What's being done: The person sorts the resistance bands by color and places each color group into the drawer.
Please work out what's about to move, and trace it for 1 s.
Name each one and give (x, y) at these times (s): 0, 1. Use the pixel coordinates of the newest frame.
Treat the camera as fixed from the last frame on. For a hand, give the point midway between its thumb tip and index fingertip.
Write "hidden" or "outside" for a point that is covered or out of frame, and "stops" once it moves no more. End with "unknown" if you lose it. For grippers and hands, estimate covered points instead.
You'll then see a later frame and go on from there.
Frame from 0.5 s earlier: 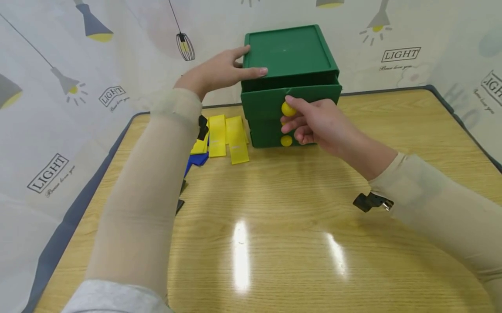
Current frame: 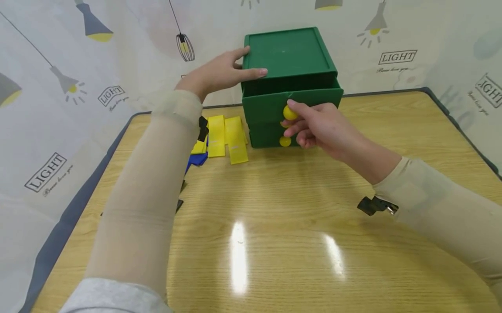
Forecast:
green drawer with yellow knob: (293, 102) (298, 125)
right hand: (286, 117) (291, 147)

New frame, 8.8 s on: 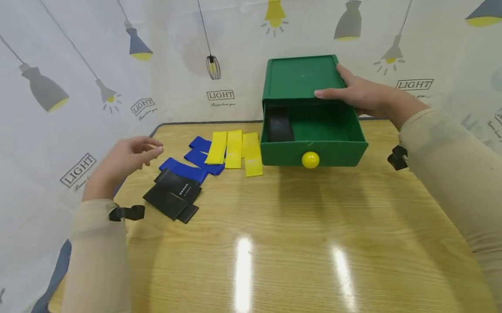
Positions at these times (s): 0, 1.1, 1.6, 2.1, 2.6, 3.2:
black resistance band: (167, 203) (169, 204) (165, 200) (164, 190) (165, 171) (204, 135)
left hand: (170, 146) (160, 187) (155, 184) (153, 172) (151, 155) (174, 118)

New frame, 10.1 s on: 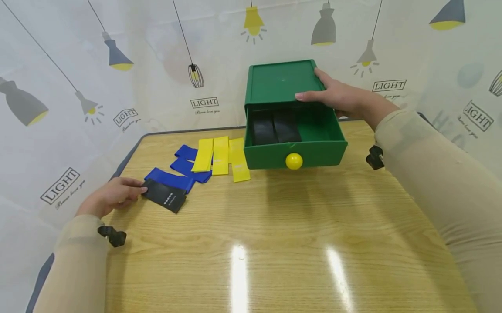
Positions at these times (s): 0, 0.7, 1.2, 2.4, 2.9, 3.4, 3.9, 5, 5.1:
black resistance band with white print: (164, 196) (160, 188) (155, 163) (260, 144) (327, 127) (318, 113) (314, 117) (312, 124) (312, 124)
left hand: (153, 185) (147, 180) (154, 147) (254, 115) (323, 93) (313, 85) (309, 102) (299, 105) (296, 102)

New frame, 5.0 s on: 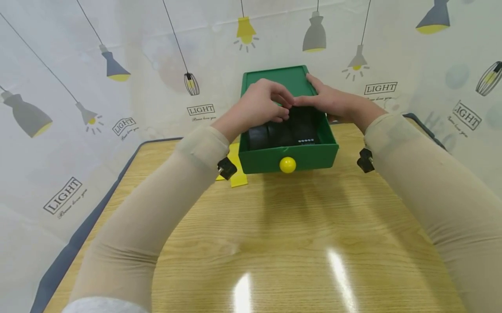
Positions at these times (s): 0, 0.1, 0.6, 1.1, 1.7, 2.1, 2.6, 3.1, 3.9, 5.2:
blue resistance band: (167, 188) (167, 188) (167, 188) (167, 188) (167, 188) (166, 187) (165, 188) (161, 188) (159, 187) (158, 181)
left hand: (290, 110) (287, 108) (221, 111) (162, 145) (155, 175) (155, 179) (156, 183) (152, 181) (149, 178) (165, 152)

